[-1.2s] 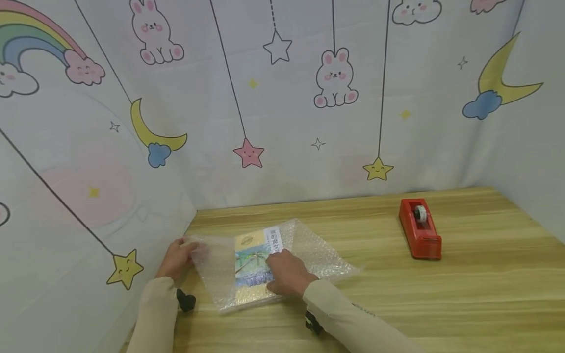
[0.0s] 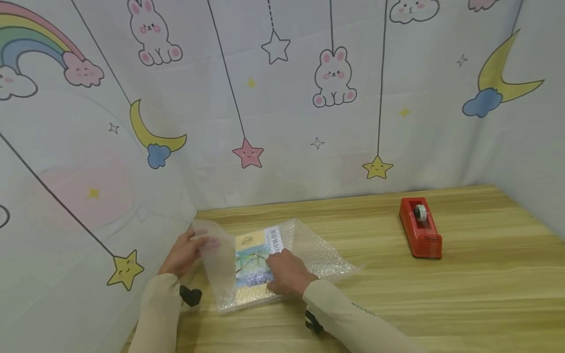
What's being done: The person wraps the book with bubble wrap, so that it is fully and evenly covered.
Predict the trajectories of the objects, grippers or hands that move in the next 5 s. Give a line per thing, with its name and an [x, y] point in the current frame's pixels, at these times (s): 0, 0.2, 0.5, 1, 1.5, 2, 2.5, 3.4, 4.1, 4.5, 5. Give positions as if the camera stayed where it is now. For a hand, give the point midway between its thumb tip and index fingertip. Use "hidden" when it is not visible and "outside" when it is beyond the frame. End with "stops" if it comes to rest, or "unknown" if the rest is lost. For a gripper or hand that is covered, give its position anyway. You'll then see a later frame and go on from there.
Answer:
left hand: [205, 232] [210, 228] [217, 224] [230, 224] [235, 236] [242, 254] stops
right hand: [268, 279] [268, 279] [268, 279] [268, 278] [268, 278] [267, 277] [267, 277] [264, 271] [331, 259] [338, 263] [333, 256]

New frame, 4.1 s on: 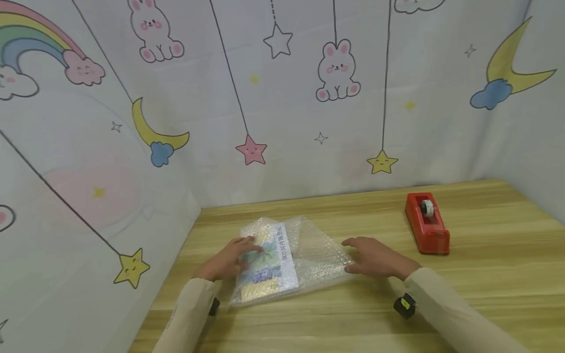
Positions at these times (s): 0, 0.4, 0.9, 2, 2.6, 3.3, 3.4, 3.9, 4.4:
clear bubble wrap sheet: [279, 260] [280, 260] [280, 259] [274, 260] [265, 259] stops
right hand: [336, 256] [344, 261] [338, 254] [297, 252] [272, 261] [259, 279] [259, 280] stops

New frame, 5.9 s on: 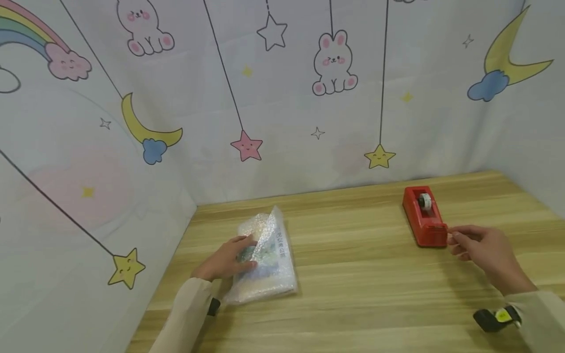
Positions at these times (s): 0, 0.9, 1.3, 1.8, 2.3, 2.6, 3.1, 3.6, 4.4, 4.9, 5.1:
piece of clear tape: hidden hidden hidden hidden hidden hidden hidden [437, 232] [423, 240] [395, 241] [380, 236]
right hand: [441, 230] [432, 230] [434, 230] [432, 232] [432, 231] [434, 229] [434, 231] [434, 230] [416, 239] [384, 229] [369, 226]

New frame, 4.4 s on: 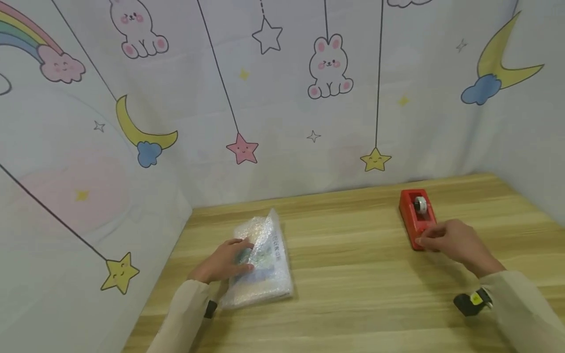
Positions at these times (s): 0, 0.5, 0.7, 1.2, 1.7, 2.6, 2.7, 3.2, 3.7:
piece of clear tape: [418, 242] [391, 244] [376, 239] [318, 239] [275, 241] [252, 246] stops
right hand: [411, 242] [380, 232] [365, 229] [310, 232] [270, 237] [246, 244] [245, 245] [245, 246] [248, 250]

